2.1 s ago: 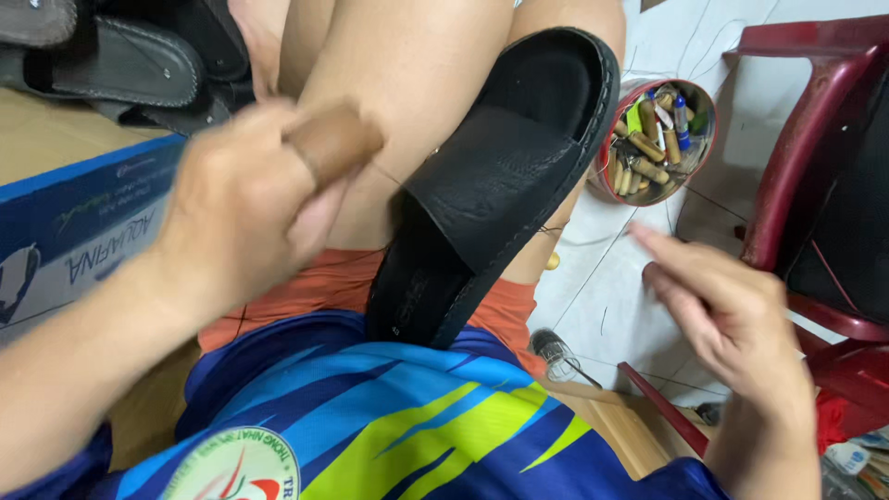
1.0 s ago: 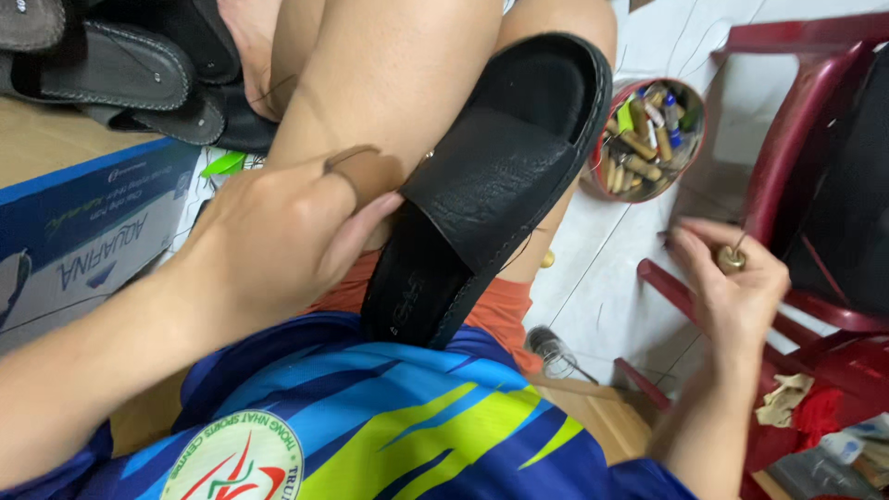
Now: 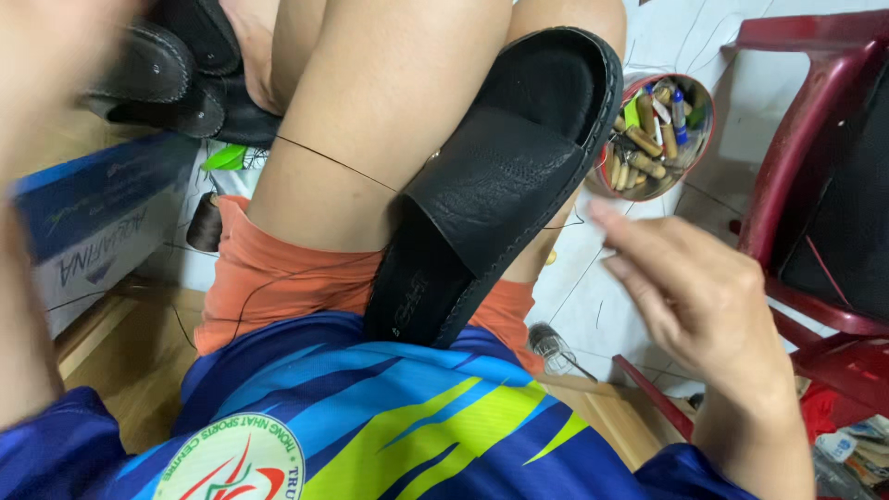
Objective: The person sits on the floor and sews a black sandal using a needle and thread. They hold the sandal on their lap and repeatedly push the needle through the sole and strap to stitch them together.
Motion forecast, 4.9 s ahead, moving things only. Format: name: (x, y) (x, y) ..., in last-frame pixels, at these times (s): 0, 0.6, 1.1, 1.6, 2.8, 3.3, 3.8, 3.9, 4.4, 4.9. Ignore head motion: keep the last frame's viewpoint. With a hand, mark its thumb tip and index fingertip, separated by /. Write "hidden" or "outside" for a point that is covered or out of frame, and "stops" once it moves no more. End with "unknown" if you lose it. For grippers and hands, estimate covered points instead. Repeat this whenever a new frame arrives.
black slide sandal: (493, 189) (493, 213) (474, 207) (486, 194) (486, 192) (486, 192) (486, 192) (486, 192) (490, 214) (492, 197)
stitching awl with brass collar: (608, 234) (586, 239) (577, 245) hidden hidden (633, 236) (582, 240) (565, 234) (552, 224) (583, 235)
dark sewing thread: (347, 167) (297, 152) (430, 277) (568, 225) (349, 88) (338, 151) (270, 285) (270, 285) (270, 285) (255, 233)
left hand: (239, 92)/outside (480, 279)/(545, 153) (421, 255)/(423, 272) (434, 266)/(455, 255) (402, 243)/(418, 208) (132, 31)/(151, 48) (340, 134)/(306, 48) (401, 241)/(432, 87) (479, 266)/(566, 138) (391, 287)/(399, 302)
right hand: (608, 268)/(599, 217) (601, 295)/(558, 220) (564, 263)/(562, 216) (713, 284)/(628, 208) (812, 285)/(804, 306) (573, 271)/(561, 256) (599, 270)/(578, 225) (598, 269)/(571, 224) (570, 258)/(550, 214) (566, 256)/(584, 212)

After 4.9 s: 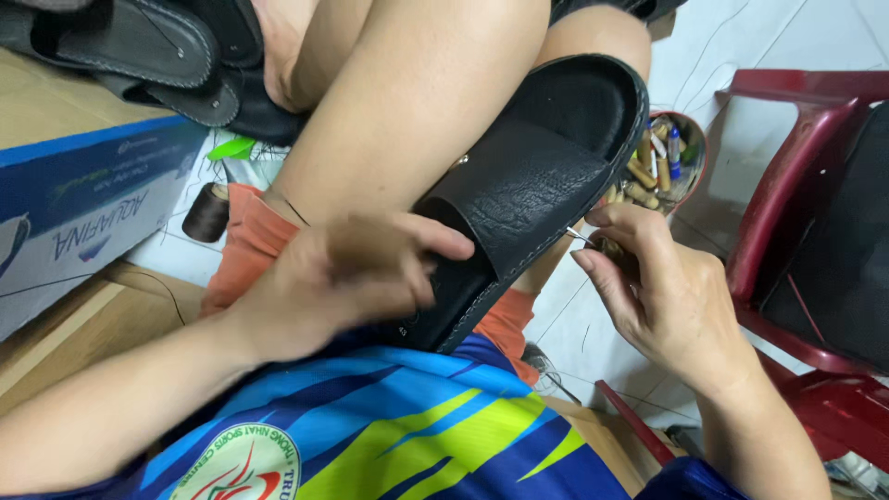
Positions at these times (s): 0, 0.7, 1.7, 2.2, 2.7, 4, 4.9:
stitching awl with brass collar: (603, 244) (595, 253) (634, 270) (726, 270) (654, 235) (583, 235) hidden
dark sewing thread: (292, 211) (310, 234) (386, 132) (347, 125) (378, 137) (293, 205) (675, 214)
left hand: (424, 275)/(428, 292) (475, 268)/(479, 279) (538, 353)/(537, 358) (412, 221)/(412, 203) outside/(203, 7) (434, 272)/(425, 225) (416, 248)/(429, 224)
right hand: (585, 263)/(606, 221) (615, 288)/(603, 227) (597, 284)/(592, 256) (666, 249)/(670, 237) (582, 243)/(586, 249) (598, 262)/(608, 247) (749, 292)/(733, 222)

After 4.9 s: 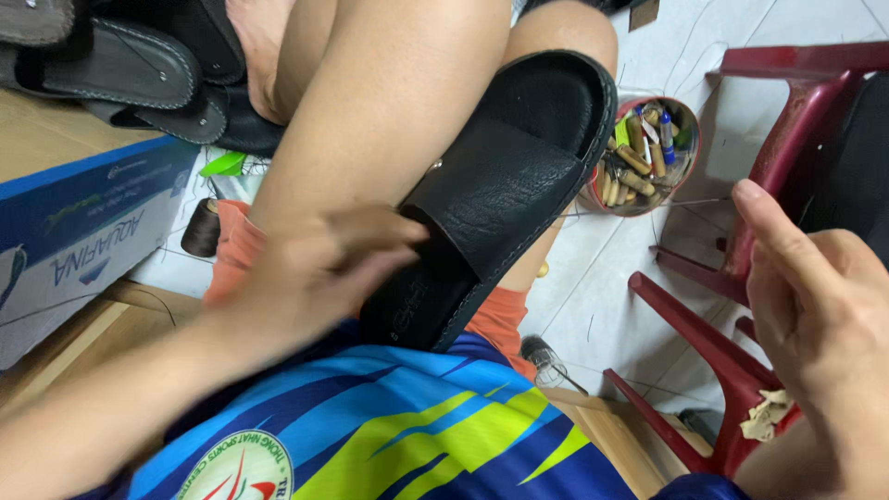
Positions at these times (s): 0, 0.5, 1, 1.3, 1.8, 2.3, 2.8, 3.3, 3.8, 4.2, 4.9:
black slide sandal: (493, 197) (493, 197) (493, 197) (493, 197) (493, 197) (501, 218) (498, 221) (498, 204) (490, 196) (500, 201) (492, 193)
stitching awl with brass collar: hidden hidden (773, 310) (720, 255) (624, 235) (574, 230) (557, 220) (598, 236) (597, 225) (595, 233) (624, 261)
dark sewing thread: (653, 206) (388, 104) (361, 102) (290, 188) (353, 152) (295, 145) (295, 145) (280, 233) (287, 237) (292, 239) (574, 229)
left hand: (397, 257)/(409, 232) (571, 372)/(566, 361) (468, 289)/(473, 282) (376, 290)/(339, 310) outside/(189, 7) (453, 308)/(555, 139) (480, 270)/(571, 145) (401, 299)/(400, 316) (450, 248)/(452, 262) (482, 253)/(469, 263) (447, 208)/(473, 139)
right hand: (736, 278)/(715, 209) (655, 296)/(603, 243) (855, 269)/(832, 292) (655, 254)/(663, 212) (558, 251)/(556, 234) (609, 260)/(579, 218) (574, 250)/(564, 215) (571, 251)/(591, 212) (570, 238)/(593, 197) (572, 246)/(596, 200) (635, 294)/(612, 244)

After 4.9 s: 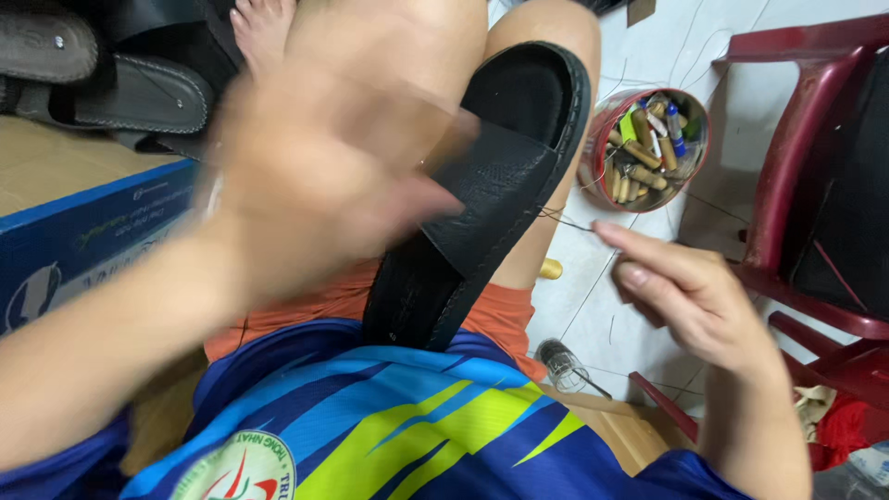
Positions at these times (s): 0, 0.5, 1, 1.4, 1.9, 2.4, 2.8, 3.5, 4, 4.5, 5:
stitching awl with brass collar: (618, 250) (617, 224) (682, 227) (727, 228) (633, 214) (677, 221) (556, 213) (565, 213) (581, 214) (560, 213) (613, 227)
dark sewing thread: (563, 219) (346, 160) (349, 163) (304, 152) (339, 156) (295, 224) (256, 285) (262, 205) (286, 250) (285, 248) (569, 239)
left hand: (431, 202)/(449, 134) (561, 254)/(577, 223) (516, 338)/(523, 331) (370, 237)/(360, 224) (162, 41)/(181, 47) unknown
right hand: (631, 282)/(605, 234) (583, 238)/(593, 241) (683, 268)/(671, 251) (664, 219)/(669, 210) (563, 233)/(564, 231) (685, 256)/(685, 218) (594, 249)/(564, 197) (578, 241)/(571, 199) (571, 234)/(574, 199) (577, 249)/(563, 194) (654, 283)/(628, 231)

